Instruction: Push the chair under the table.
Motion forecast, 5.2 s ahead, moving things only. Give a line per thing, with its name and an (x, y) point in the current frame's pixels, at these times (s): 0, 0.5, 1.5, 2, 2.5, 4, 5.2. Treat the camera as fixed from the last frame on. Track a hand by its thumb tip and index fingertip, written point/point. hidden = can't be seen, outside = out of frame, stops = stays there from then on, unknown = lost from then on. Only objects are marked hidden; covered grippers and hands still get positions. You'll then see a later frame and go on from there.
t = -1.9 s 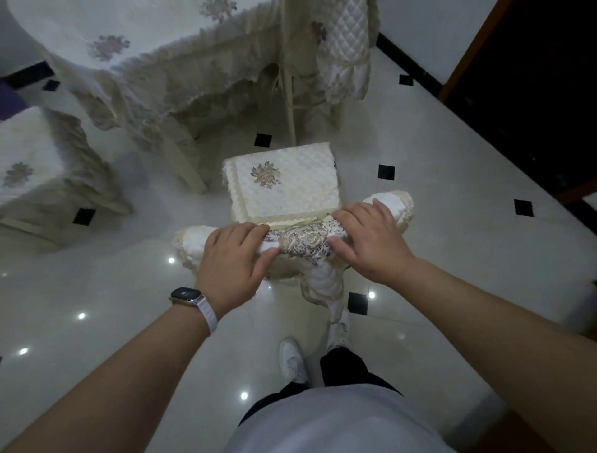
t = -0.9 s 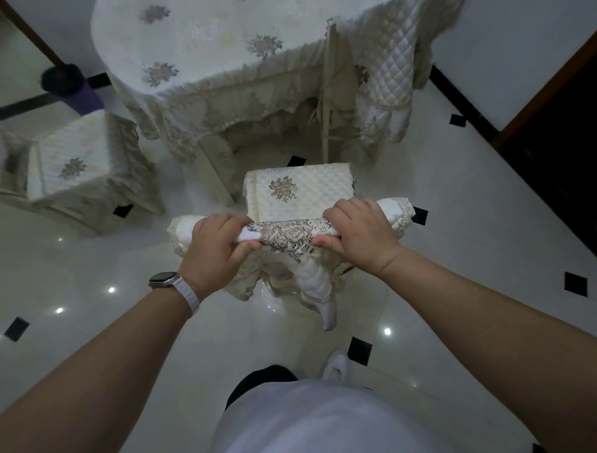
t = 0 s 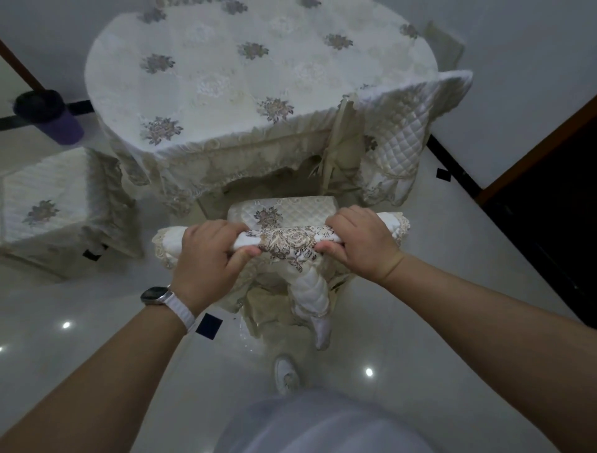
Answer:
white chair with lace-trimmed quilted cover: (285, 248) (284, 216) (314, 152) (281, 127) (273, 117) (281, 125) hidden
left hand: (254, 242)/(244, 234) (261, 215)/(247, 214) (281, 162)/(267, 163) (261, 133)/(250, 136) (261, 119)/(248, 127) (187, 134)/(174, 127) outside
right hand: (318, 235)/(335, 224) (312, 211)/(328, 202) (325, 144)/(331, 145) (299, 121)/(308, 121) (292, 113)/(301, 116) (227, 118)/(218, 109) outside

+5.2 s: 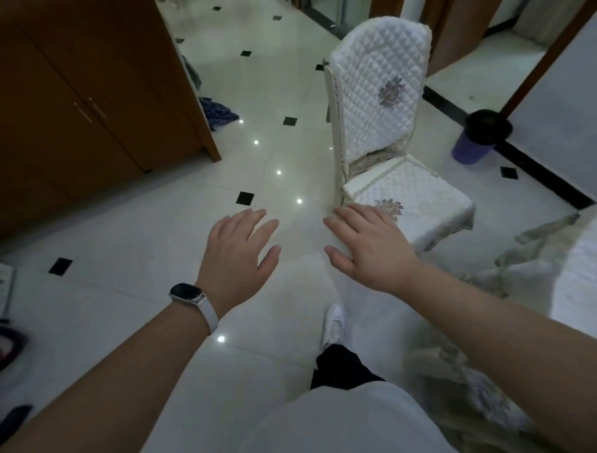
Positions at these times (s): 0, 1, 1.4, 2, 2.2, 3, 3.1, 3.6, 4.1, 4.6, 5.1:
white chair with quilted cover: (387, 154) (387, 154) (387, 154) (387, 154) (387, 154) (387, 154) (387, 154) (387, 154) (387, 154) (377, 154) (375, 155)
left hand: (272, 245)/(270, 222) (248, 84)/(246, 76) (220, 38)/(222, 32) (266, 6)/(269, 1) outside outside outside outside (382, 11)/(393, 20) (385, 18)/(397, 34) (392, 15)/(401, 34)
right hand: (330, 244)/(333, 220) (289, 80)/(295, 72) (259, 36)/(267, 31) (296, 9)/(305, 10) outside outside outside (360, 2)/(370, 14) (364, 21)/(372, 34) (364, 25)/(366, 41) (367, 31)/(365, 46)

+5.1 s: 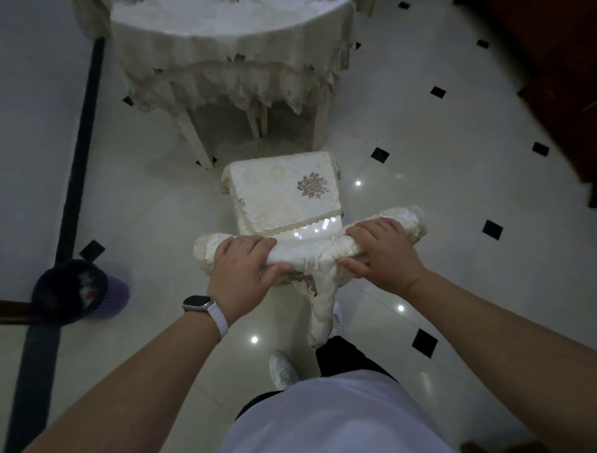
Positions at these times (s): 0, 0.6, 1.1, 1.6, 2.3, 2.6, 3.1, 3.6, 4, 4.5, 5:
white chair with quilted cover: (300, 243) (298, 192) (297, 166) (286, 133) (262, 100) (252, 102) (261, 107) (265, 112) (266, 108) (264, 111) (255, 111)
left hand: (288, 259)/(271, 246) (284, 174)/(267, 173) (289, 136)/(274, 136) (273, 69)/(260, 83) (224, 4)/(221, 24) (204, 6)/(202, 22) (223, 21)/(220, 35) (237, 47)/(232, 53) (243, 47)/(233, 59) (236, 54)/(232, 58) (222, 52)/(218, 58)
right hand: (343, 256)/(353, 234) (336, 170)/(346, 156) (338, 123)/(344, 116) (322, 55)/(329, 61) (276, 5)/(291, 12) (256, 4)/(274, 13) (274, 17)/(289, 26) (280, 35)/(293, 41) (281, 42)/(291, 50) (276, 46)/(287, 52) (263, 52)/(273, 54)

